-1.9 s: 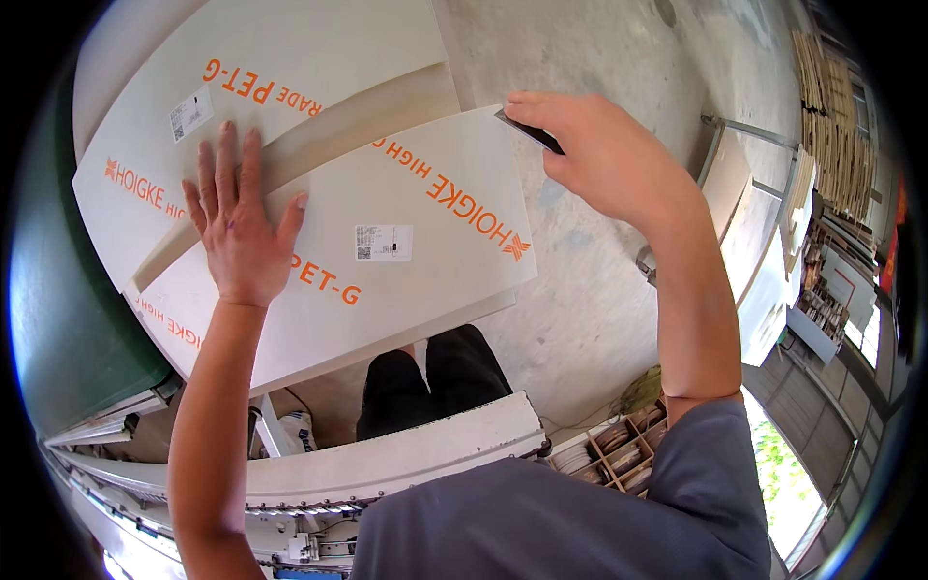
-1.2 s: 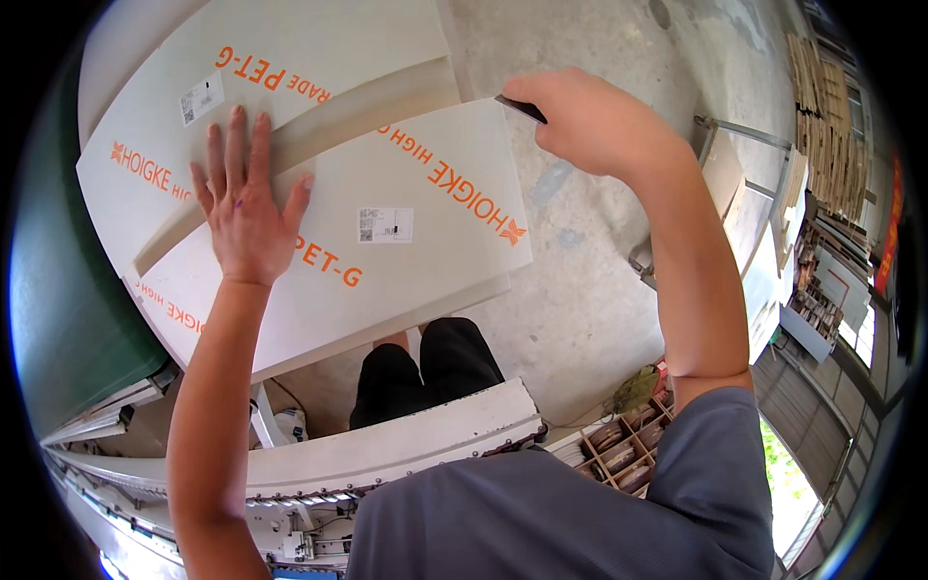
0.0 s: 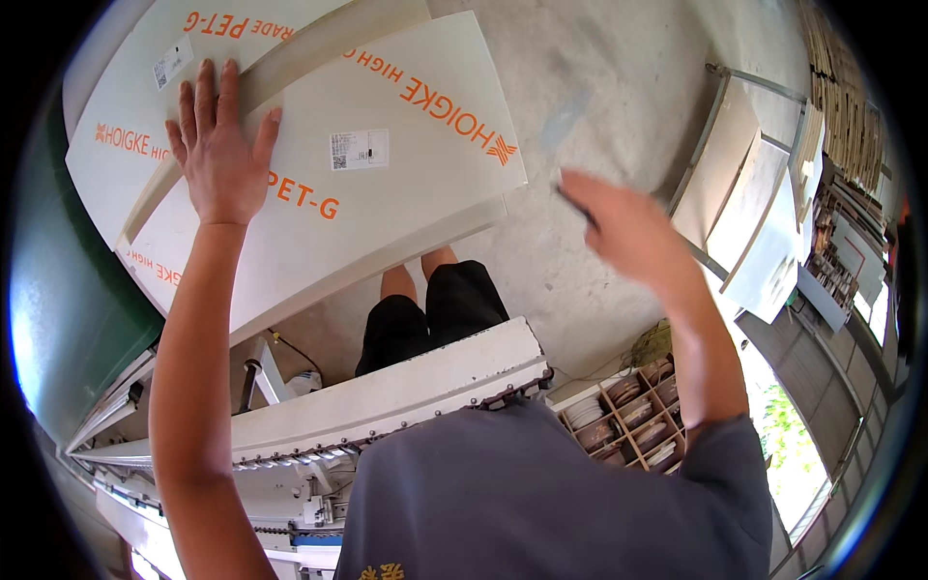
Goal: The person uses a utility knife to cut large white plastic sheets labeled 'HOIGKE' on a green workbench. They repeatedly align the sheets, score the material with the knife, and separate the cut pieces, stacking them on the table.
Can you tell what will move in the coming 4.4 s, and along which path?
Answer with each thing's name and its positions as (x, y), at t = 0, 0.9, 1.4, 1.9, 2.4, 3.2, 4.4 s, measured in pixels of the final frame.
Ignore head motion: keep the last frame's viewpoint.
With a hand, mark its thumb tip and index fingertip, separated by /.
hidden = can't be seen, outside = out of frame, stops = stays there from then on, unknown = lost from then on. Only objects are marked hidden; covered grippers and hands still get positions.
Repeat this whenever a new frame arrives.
black utility knife: (577, 206) (566, 200) (563, 134) (675, 97) (549, 132) (535, 76) (523, 62)
white HOIGKE PET-G panel: (331, 159) (331, 159) (265, 205) hidden (250, 224) (327, 191) (327, 191)
left hand: (267, 102)/(234, 54) (266, 119)/(225, 71) (303, 184)/(250, 117) unknown
right hand: (594, 214)/(568, 189) (584, 224)/(570, 200) (526, 140)/(540, 136) (657, 84)/(611, 79) (531, 144)/(530, 109) (565, 102)/(524, 53) (560, 79)/(526, 65)

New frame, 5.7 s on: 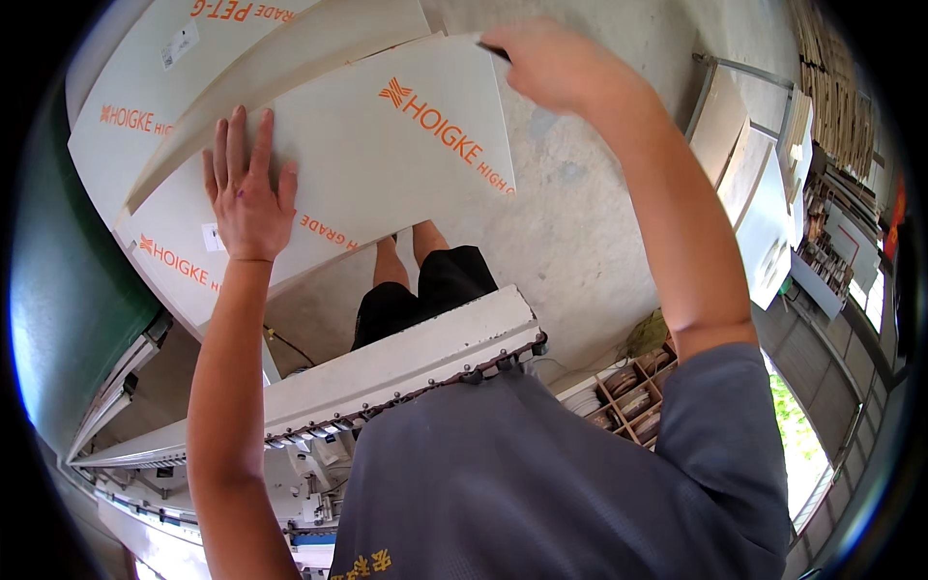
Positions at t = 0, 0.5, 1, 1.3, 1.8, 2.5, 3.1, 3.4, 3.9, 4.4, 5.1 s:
black utility knife: (496, 51) (535, 197) (556, 192) (527, 173) (507, 87) outside (532, 33) (581, 175) (570, 79) (544, 64) (551, 157)
white HOIGKE PET-G panel: (196, 51) (196, 51) (196, 51) (196, 51) (196, 51) (221, 40) (243, 94) (334, 165) (346, 162) stops
left hand: (285, 161)/(270, 111) (283, 164)/(268, 114) (282, 165)/(265, 116) (283, 167)/(267, 117) (286, 170)/(270, 120) (113, 191)/(112, 197) (107, 247)/(114, 273) (171, 287)/(174, 307) (241, 194)/(201, 158) (323, 138)/(297, 91) (324, 128)/(297, 87)
right hand: (522, 75)/(497, 65) (561, 211)/(534, 188) (558, 230)/(543, 205) (504, 160)/(506, 154) (487, 71)/(484, 77) outside (486, 34)/(494, 33) (551, 158)/(548, 160) (581, 100)/(563, 59) (580, 80)/(535, 49) (583, 137)/(551, 128)

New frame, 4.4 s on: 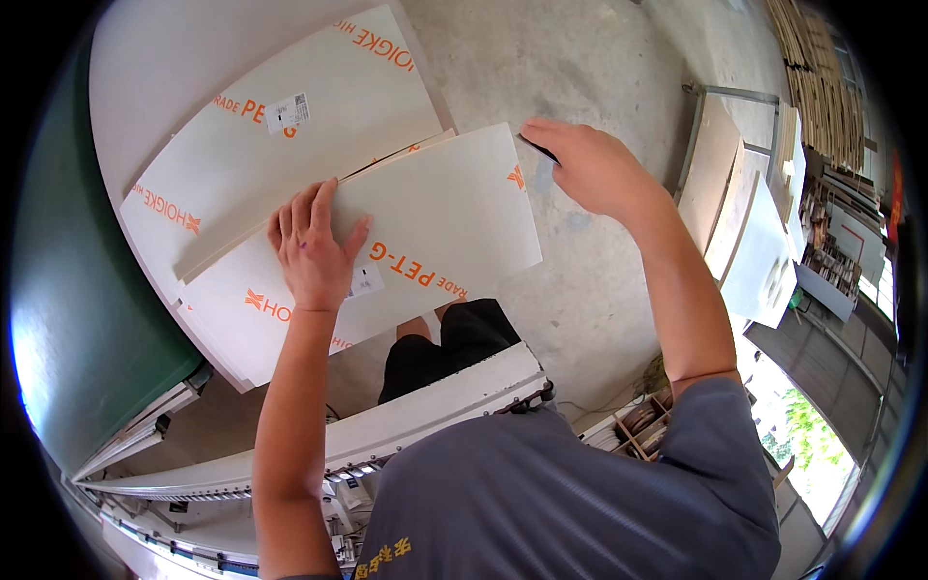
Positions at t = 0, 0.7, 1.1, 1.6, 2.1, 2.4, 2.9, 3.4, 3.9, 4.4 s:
black utility knife: (539, 149) (551, 229) (519, 132) (545, 192) (559, 322) (513, 146) (576, 206) (541, 138) (572, 266) (542, 186)
right hand: (570, 162)/(532, 135) (577, 209)/(550, 203) (554, 150)/(523, 141) (573, 208)/(542, 189) (579, 298)/(555, 292) (549, 178)/(530, 167) (579, 226)/(561, 192) (522, 137)/(507, 125) (561, 272)/(550, 249) (524, 203)/(516, 184)

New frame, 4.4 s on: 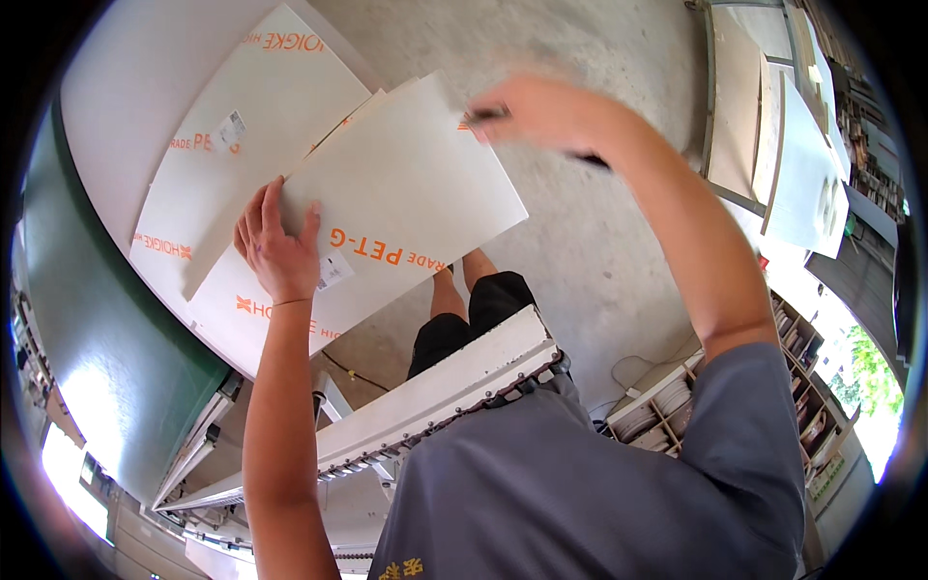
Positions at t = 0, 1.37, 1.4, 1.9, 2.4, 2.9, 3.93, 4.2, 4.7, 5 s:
black utility knife: (508, 123) (584, 285) (585, 275) (537, 209) (567, 240) (625, 205) (520, 84) (501, 84) (589, 259) (541, 92)
white HOIGKE PET-G panel: (355, 225) (355, 225) (355, 225) (355, 225) (348, 229) (138, 286) (362, 216) stops
right hand: (488, 146)/(480, 129) (569, 276)/(553, 254) (572, 272)/(557, 251) (527, 236)/(515, 213) (554, 243)/(524, 197) (613, 201)/(583, 141) (523, 108)/(497, 76) (524, 105)/(484, 88) (607, 251)/(573, 235) (552, 113)/(507, 73)

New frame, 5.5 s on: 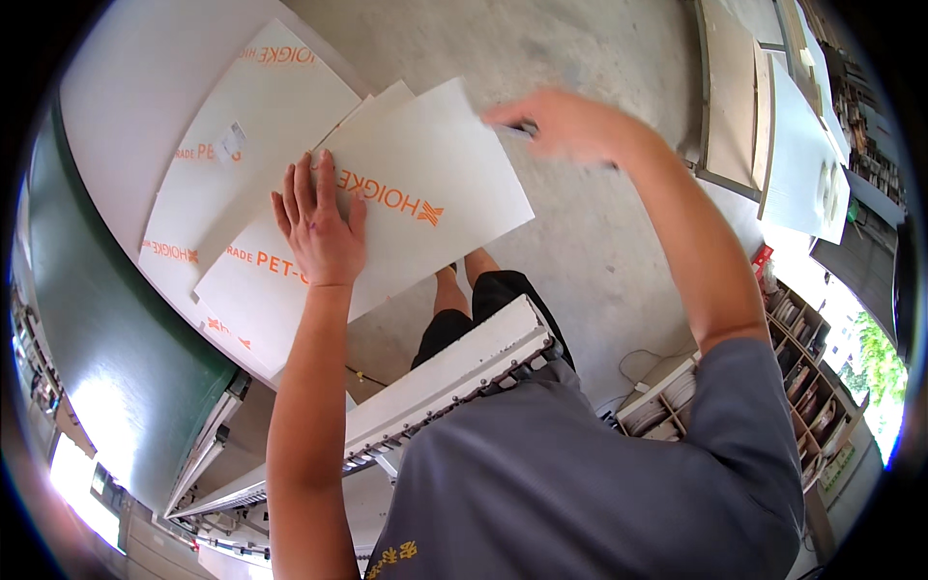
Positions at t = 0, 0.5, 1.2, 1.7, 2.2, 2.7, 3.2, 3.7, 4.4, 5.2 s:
black utility knife: (523, 129) (510, 90) (553, 234) (489, 96) (508, 102) (534, 206) (515, 87) (565, 211) (522, 141) (565, 183)
white HOIGKE PET-G panel: (362, 215) (362, 215) (362, 215) (362, 215) (362, 215) (362, 215) (362, 215) (362, 215) (362, 215) (317, 240)
left hand: (357, 191)/(327, 151) (357, 192)/(327, 154) (361, 189)/(331, 151) (359, 187)/(331, 150) (356, 189)/(328, 151) (358, 187)/(328, 150) (354, 193)/(325, 154) (354, 190)/(325, 151) (358, 187)/(329, 150) (275, 308)/(242, 318)
right hand: (547, 159)/(496, 134) (541, 109)/(502, 84) (574, 216)/(551, 209) (522, 113)/(500, 111) (536, 124)/(505, 109) (570, 233)/(540, 222) (538, 107)/(483, 76) (585, 223)/(533, 214) (548, 159)/(503, 138) (551, 175)/(539, 148)

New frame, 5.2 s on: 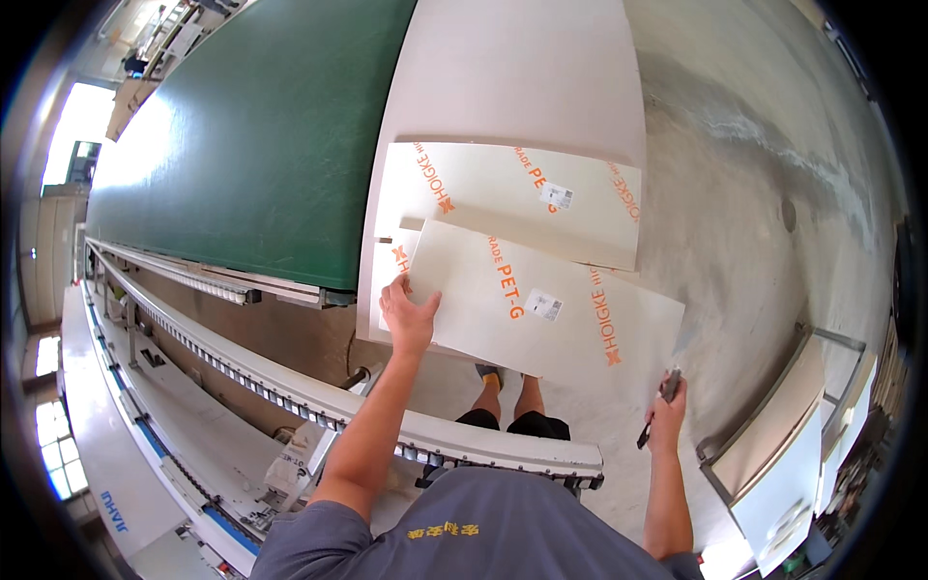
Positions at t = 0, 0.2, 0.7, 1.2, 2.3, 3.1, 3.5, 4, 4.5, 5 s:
black utility knife: (663, 402) (688, 312) (650, 127) (662, 242) (656, 373) (668, 284) (661, 286) (668, 273) (657, 366) hidden
white HOIGKE PET-G panel: (539, 304) (543, 218) (527, 88) (555, 110) stops
white HOIGKE PET-G panel: (522, 199) (522, 199) (522, 199) (538, 193) (535, 324) (544, 306) stops
left hand: (438, 296)/(407, 272) (436, 224)/(406, 201) (434, 112)/(412, 95) (411, 174)/(395, 162) (412, 324)/(381, 295) (568, 302)/(575, 263) (569, 301)/(576, 262) (568, 296)/(577, 257) (564, 297)/(570, 260) (563, 291)/(570, 253)
right hand: (660, 392)/(667, 373) (681, 296)/(687, 278) (652, 133)/(654, 129) (656, 241)/(656, 212) (648, 374)/(662, 334) (683, 302)/(663, 277) (677, 308)/(658, 298) (681, 293)/(661, 278) (667, 379)/(656, 356) (646, 423)/(636, 413)

